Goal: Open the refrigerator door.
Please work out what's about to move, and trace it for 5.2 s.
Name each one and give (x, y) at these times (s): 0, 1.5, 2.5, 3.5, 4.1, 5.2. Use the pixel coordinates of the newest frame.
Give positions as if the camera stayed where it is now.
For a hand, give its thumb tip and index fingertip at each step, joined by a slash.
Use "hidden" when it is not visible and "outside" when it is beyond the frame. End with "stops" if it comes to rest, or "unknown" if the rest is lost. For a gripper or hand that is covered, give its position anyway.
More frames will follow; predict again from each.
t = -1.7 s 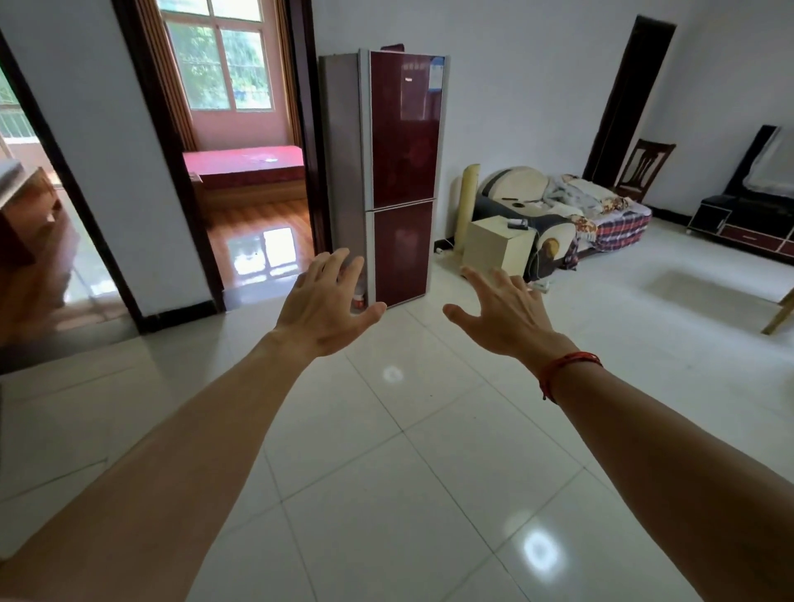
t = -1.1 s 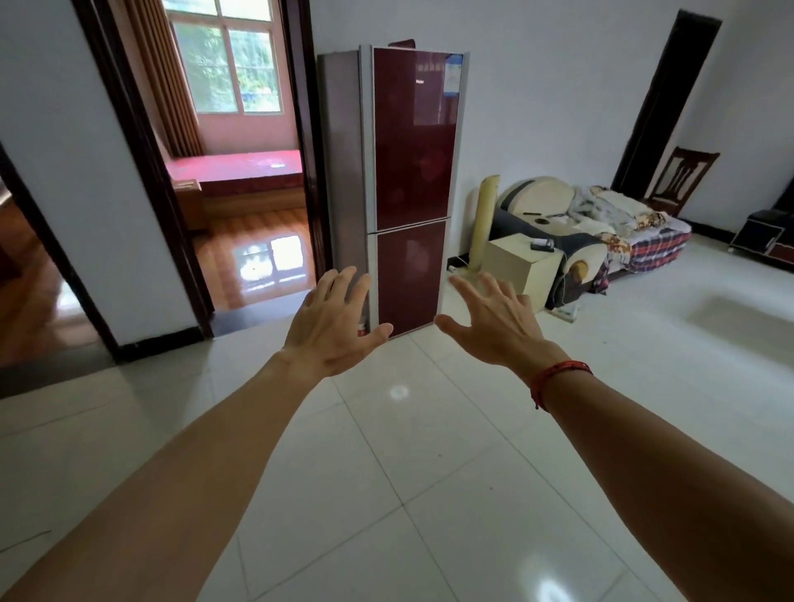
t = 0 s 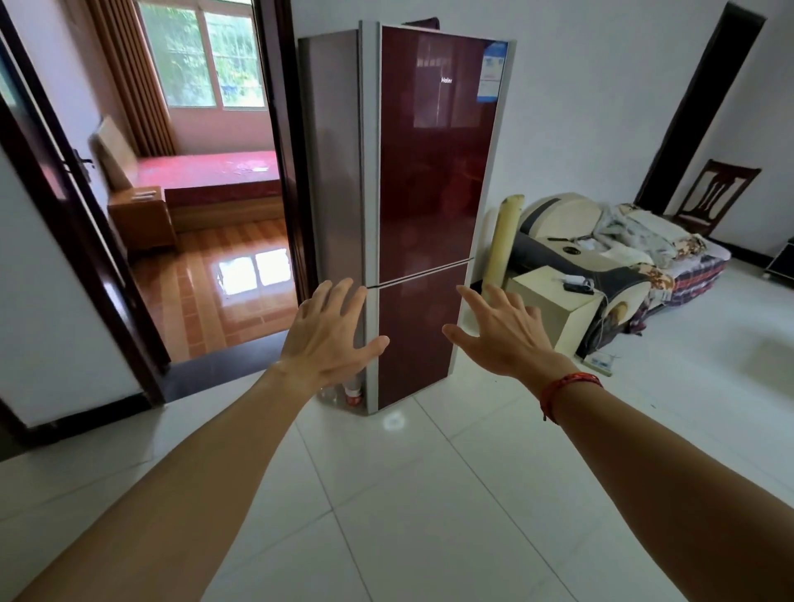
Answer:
maroon upper refrigerator door: (432, 159) (432, 159) (433, 149) (433, 141) (452, 156) (521, 169)
left hand: (385, 336)/(359, 287) (377, 172)/(364, 150) (372, 141)/(363, 142) (386, 150)/(380, 148) (430, 162)/(428, 157) (492, 189)/(492, 190)
right hand: (444, 325)/(460, 282) (397, 165)/(408, 142) (372, 173)/(395, 138) (369, 177)/(408, 143) (421, 189)/(452, 155) (550, 209)/(556, 196)

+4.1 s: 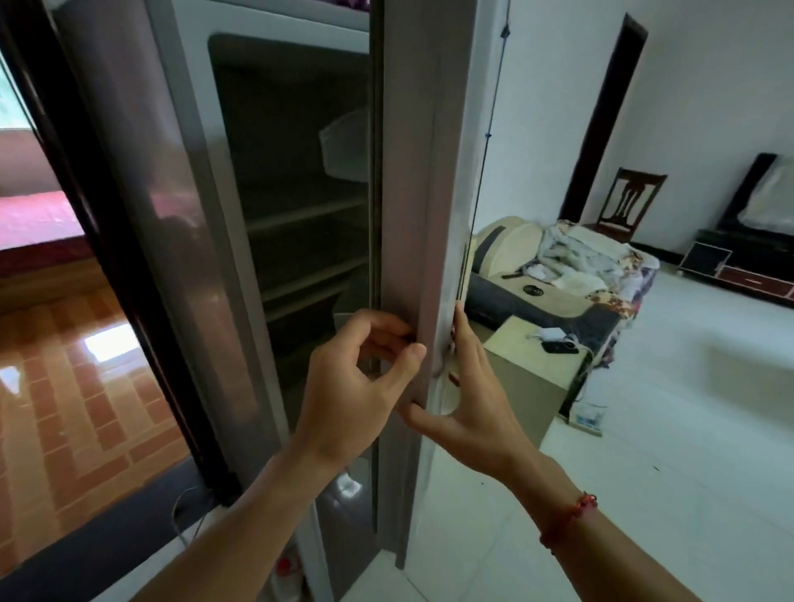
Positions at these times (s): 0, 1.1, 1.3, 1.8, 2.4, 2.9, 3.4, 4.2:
maroon upper refrigerator door: (434, 267) (579, 273) (587, 263) (579, 234) (575, 220) (575, 217) (577, 221) (574, 243)
left hand: (421, 350)/(409, 330) (555, 354)/(542, 344) (589, 350)/(589, 338) (628, 353)/(660, 312) (664, 333)/(690, 287) (673, 321)/(696, 280) (655, 307)/(652, 265) (461, 293)/(429, 242)
right hand: (397, 403)/(460, 295) (692, 396)/(693, 359) (726, 374)/(755, 340) (750, 329)/(782, 306) (744, 273)/(744, 263) (734, 267)/(715, 270) (717, 262)/(740, 256) (522, 275)/(544, 229)

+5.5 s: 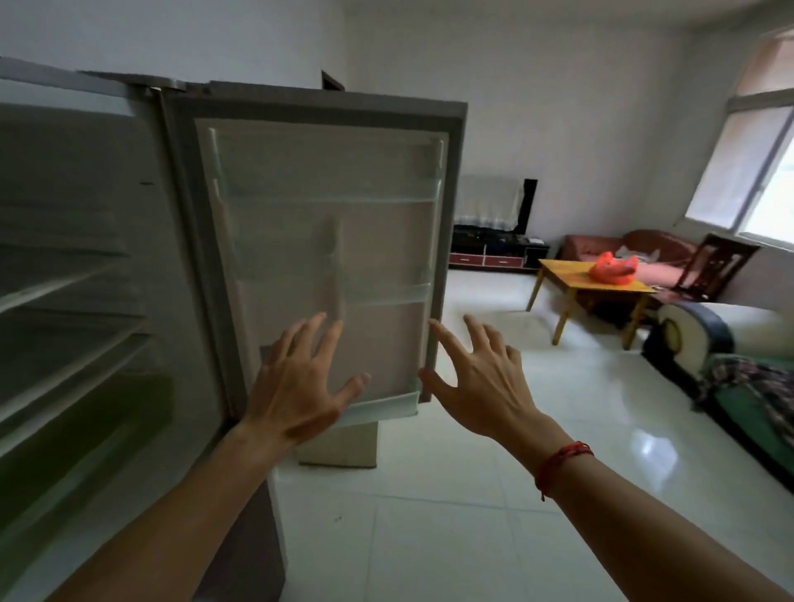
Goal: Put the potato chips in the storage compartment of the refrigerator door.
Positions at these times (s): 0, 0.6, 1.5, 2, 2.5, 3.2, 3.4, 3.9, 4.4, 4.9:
left hand: (365, 370)/(336, 322) (641, 409)/(604, 349) (713, 369)/(676, 330) (668, 300)/(649, 281) (683, 279)/(667, 264) (666, 256)/(653, 247) (655, 249)/(643, 241) (647, 242)/(638, 236) (649, 235)/(641, 230) (634, 230)/(625, 227)
right hand: (420, 367)/(434, 314) (742, 437)/(774, 380) (774, 375)/outside (709, 304)/(725, 284) (712, 278)/(723, 265) (689, 260)/(698, 251) (679, 252)/(686, 244) (668, 245)/(674, 238) (664, 237)/(668, 232) (647, 234)/(652, 229)

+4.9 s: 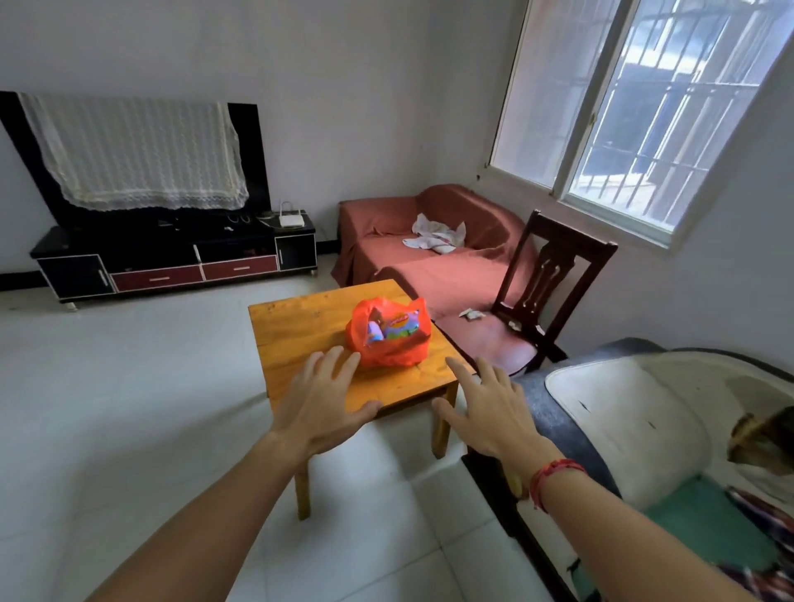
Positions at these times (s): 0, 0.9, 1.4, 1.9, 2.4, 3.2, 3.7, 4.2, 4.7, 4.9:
blue Lay's potato chip bag: (401, 326) (401, 326) (401, 326) (401, 326) (401, 322) (404, 333) (399, 314) (395, 258) (382, 181) (372, 166)
left hand: (379, 398)/(356, 350) (402, 294)/(385, 281) (400, 298)/(388, 284) (397, 312)/(384, 307) (400, 315)/(395, 317) (402, 325)/(395, 323) (391, 301)/(386, 299) (389, 249)/(387, 255) (375, 183)/(369, 175) (364, 169)/(356, 158)
right hand: (436, 395)/(451, 353) (429, 295)/(438, 276) (416, 290)/(425, 278) (406, 301)/(408, 290) (408, 314)/(412, 312) (408, 323)/(411, 322) (403, 304)/(404, 308) (404, 252)/(405, 247) (394, 180)/(390, 172) (385, 163)/(381, 156)

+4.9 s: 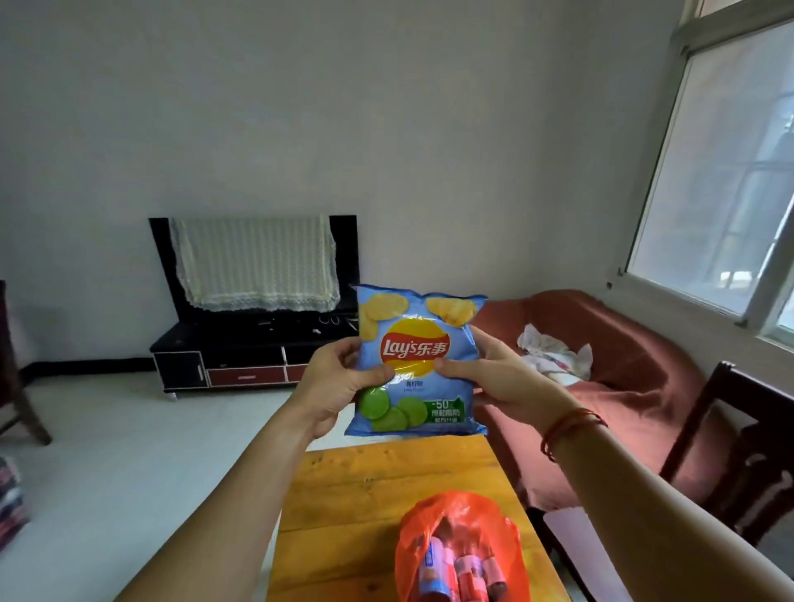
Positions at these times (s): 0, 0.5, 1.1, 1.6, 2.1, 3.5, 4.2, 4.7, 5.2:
blue Lay's potato chip bag: (414, 362) (333, 369) outside hidden hidden hidden hidden hidden hidden
left hand: (395, 375)/(387, 350) (310, 384)/(298, 359) outside unknown
right hand: (435, 364)/(433, 343) (348, 370)/(349, 346) outside unknown

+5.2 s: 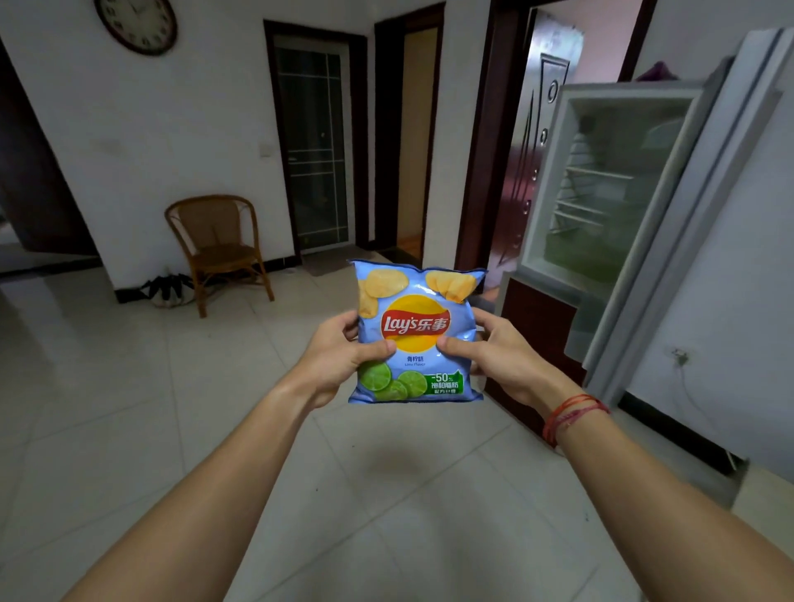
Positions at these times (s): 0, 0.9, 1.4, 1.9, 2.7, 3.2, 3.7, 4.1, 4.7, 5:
blue Lay's potato chip bag: (416, 333) (412, 217) (431, 201) (490, 195) (575, 213) (570, 216) (573, 208) (599, 196) (640, 191) (647, 196)
left hand: (397, 347)/(388, 318) (402, 223)/(401, 212) (421, 204)/(424, 199) (479, 197)/(485, 191) (565, 214)/(576, 209) (563, 216)/(583, 213) (566, 206)/(585, 202) (594, 188)/(613, 189) (635, 187)/(657, 181) (636, 197)/(658, 185)
right hand: (438, 343)/(437, 318) (422, 220)/(424, 211) (436, 200)/(440, 196) (492, 201)/(499, 193) (570, 218)/(585, 216) (560, 218)/(575, 214) (566, 208)/(586, 208) (597, 190)/(616, 196) (636, 186)/(656, 186) (640, 202)/(663, 197)

